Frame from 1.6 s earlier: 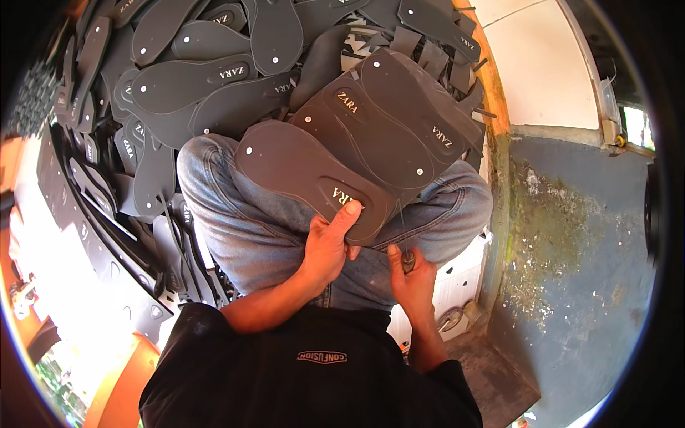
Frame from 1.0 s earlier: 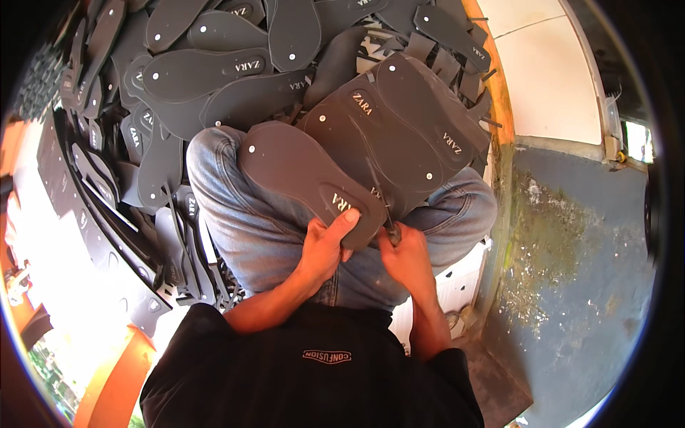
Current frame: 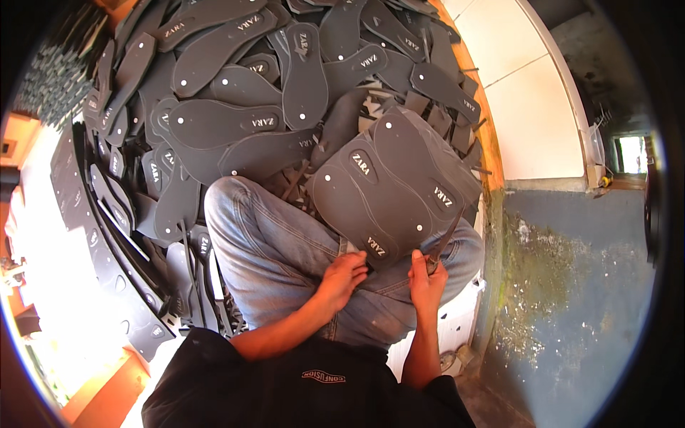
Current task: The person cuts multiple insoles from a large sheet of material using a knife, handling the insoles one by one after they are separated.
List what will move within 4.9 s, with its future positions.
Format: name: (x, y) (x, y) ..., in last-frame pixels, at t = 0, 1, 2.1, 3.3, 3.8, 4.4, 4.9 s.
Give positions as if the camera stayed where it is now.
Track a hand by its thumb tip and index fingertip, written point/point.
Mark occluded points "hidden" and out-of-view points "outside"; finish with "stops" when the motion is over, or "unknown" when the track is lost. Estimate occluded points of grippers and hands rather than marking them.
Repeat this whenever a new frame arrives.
knife: (443, 242) (378, 304) (373, 300) (341, 243) (336, 226) (330, 213) (320, 192)
black embossed insole sheet: (393, 184) (352, 218) (344, 221) (342, 217) (343, 214) (343, 214) (337, 215)
left hand: (363, 252)/(362, 253) (315, 252)/(326, 251) (321, 259)/(326, 268) (328, 253)/(334, 270) (334, 250)/(340, 270) (331, 248)/(337, 268) (323, 251)/(332, 269)
right hand: (417, 252)/(415, 267) (365, 319)/(379, 332) (366, 305)/(374, 313) (340, 277)/(343, 262) (328, 265)/(331, 255) (321, 233)/(324, 230) (327, 220)/(329, 222)

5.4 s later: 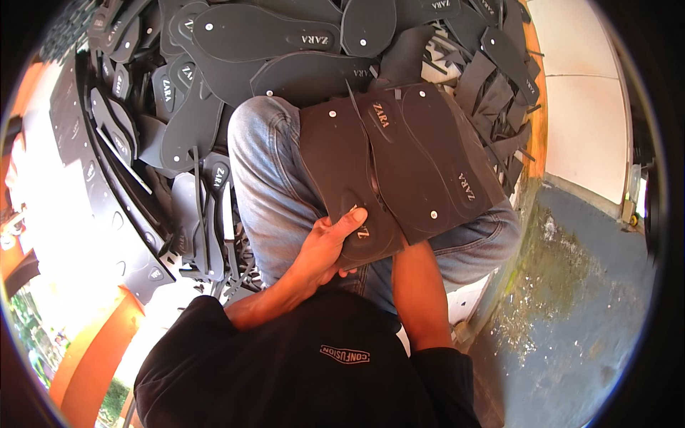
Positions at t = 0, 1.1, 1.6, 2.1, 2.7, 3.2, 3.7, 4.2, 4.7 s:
knife: (352, 98) (402, 228) (405, 197) (522, 194) (441, 244) (429, 215) (412, 223) (398, 241) (438, 168)
black embossed insole sheet: (428, 160) (432, 144) stops
black ZARA insole: (345, 184) (341, 254) (348, 264) (380, 150) (390, 183) (367, 196) (342, 226) (337, 258) (346, 266)
left hand: (361, 209)/(366, 226) (364, 174)/(354, 190) (382, 201)/(358, 193) (398, 191)/(402, 193) (426, 219)/(424, 220) (403, 240)/(402, 235) (307, 153)/(319, 158) (359, 188)/(366, 195) (388, 200)/(386, 209)
right hand: (371, 145)/(369, 152) (395, 238)/(406, 255) (389, 194)/(394, 198) (469, 191)/(462, 200) (434, 253)/(436, 271) (421, 216)/(427, 226) (379, 260)/(382, 268) (385, 240)/(396, 255) (409, 202)/(409, 216)

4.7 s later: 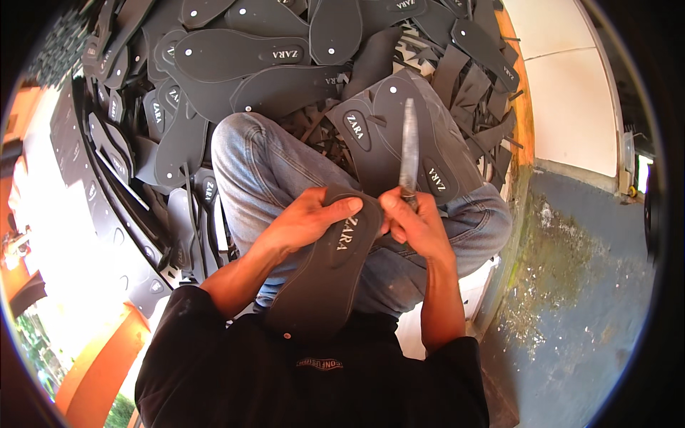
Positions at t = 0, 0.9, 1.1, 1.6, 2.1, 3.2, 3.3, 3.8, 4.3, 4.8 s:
knife: (409, 160) (423, 214) (419, 218) (420, 192) (417, 234) (440, 202) (439, 203) (483, 236) (464, 240) (417, 254)
black embossed insole sheet: (400, 141) (400, 141) (400, 141) (400, 141) (400, 141) (400, 141) (400, 141) (424, 137) (392, 129) (383, 155)
black ZARA insole: (326, 265) (354, 159) (353, 161) (345, 177) (342, 191) hidden hidden hidden hidden hidden
left hand: (360, 196)/(363, 207) (403, 162)/(407, 173) (403, 163)/(405, 177) (391, 195)/(392, 198) (384, 209)/(385, 218) (350, 156)/(352, 155) (365, 178)/(362, 172) (429, 200)/(420, 181) (367, 177)/(368, 164) (354, 192)/(356, 195)
right hand: (383, 197)/(386, 211) (414, 224)/(420, 245) (411, 225)/(415, 245) (409, 195)/(413, 209) (407, 245)/(411, 260) (418, 207)/(416, 224) (418, 208)/(417, 225) (459, 217)/(450, 231) (432, 234)/(428, 251) (398, 270)/(404, 282)

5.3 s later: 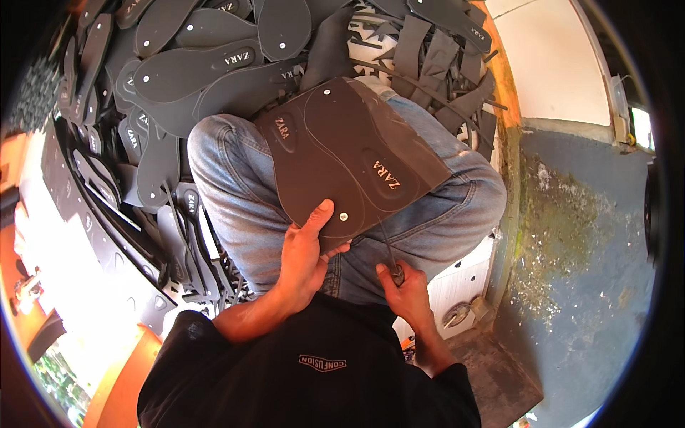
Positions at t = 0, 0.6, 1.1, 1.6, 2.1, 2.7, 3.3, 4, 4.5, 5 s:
knife: (390, 255) (384, 253) (374, 239) (366, 230) (338, 181) hidden hidden hidden (295, 94) (309, 67)
black embossed insole sheet: (348, 158) (332, 151) (323, 147) (321, 146) (317, 146) (308, 146) (310, 147) (325, 148) (328, 149) (345, 111)
left hand: (327, 201)/(335, 205) (324, 207)/(331, 210) (318, 209)/(327, 213) (317, 208)/(324, 214) (315, 209)/(324, 213) (316, 209)/(324, 215) (323, 205)/(333, 209) (352, 195)/(363, 203) (349, 194)/(365, 203) (249, 269)/(264, 256)
right hand: (381, 267)/(392, 280) (376, 258)/(382, 267) (368, 247)/(373, 254) (361, 235)/(364, 233) (348, 219)/(349, 202) (339, 198)/(341, 173) (337, 197)/(340, 175) (337, 182)/(338, 168) (337, 148)/(330, 149) (311, 97)/(284, 118)

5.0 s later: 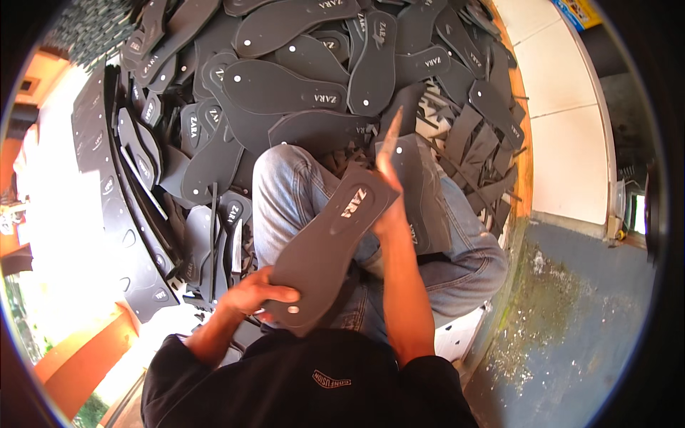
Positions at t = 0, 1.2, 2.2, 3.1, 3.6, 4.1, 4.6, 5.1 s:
knife: (392, 134) (389, 286) (474, 251) (428, 226) (393, 282) (396, 244) (491, 228) (429, 283)
black ZARA insole: (326, 251) (328, 286) (376, 208) (355, 233) (325, 277) (346, 306) (381, 167) (369, 218)
left hand: (298, 293)/(307, 284) (349, 235)/(349, 239) (410, 240)/(415, 240) (373, 275)/(373, 270) (342, 202)/(344, 209) (383, 247)/(375, 254) (394, 235)/(397, 233) (400, 246)/(406, 255)
right hand: (385, 159)/(358, 170) (381, 284)/(390, 293) (440, 254)/(432, 270) (400, 253)/(396, 263) (377, 286)/(387, 298) (385, 250)/(393, 260) (445, 234)/(439, 242) (419, 290)/(423, 307)

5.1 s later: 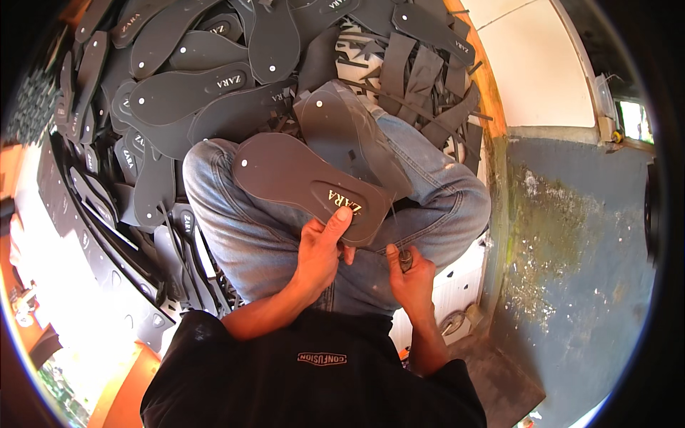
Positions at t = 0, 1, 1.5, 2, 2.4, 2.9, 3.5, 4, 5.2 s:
knife: (399, 238) (414, 196) (429, 212) (437, 234) (398, 228) (385, 253) (376, 248) (356, 225) (301, 133)
black embossed insole sheet: (349, 137) (349, 137) (359, 147) (443, 208) (310, 166) (307, 172) (295, 168) (293, 167) (287, 168)
black ZARA insole: (310, 185) (128, 14) (151, 31) stops
left hand: (341, 208)/(354, 216) (255, 74)/(270, 73) (364, 193)/(348, 176) (381, 201)/(374, 189) (322, 195)/(326, 204) (320, 201)/(325, 217) (313, 209)/(317, 221) stops
right hand: (390, 248)/(400, 265) (384, 213)/(385, 231) (396, 217)/(396, 231) (423, 217)/(415, 230) (378, 240)/(387, 253) (378, 258)/(388, 267) (371, 251)/(380, 260) (353, 233)/(358, 234) (320, 185)/(326, 172)

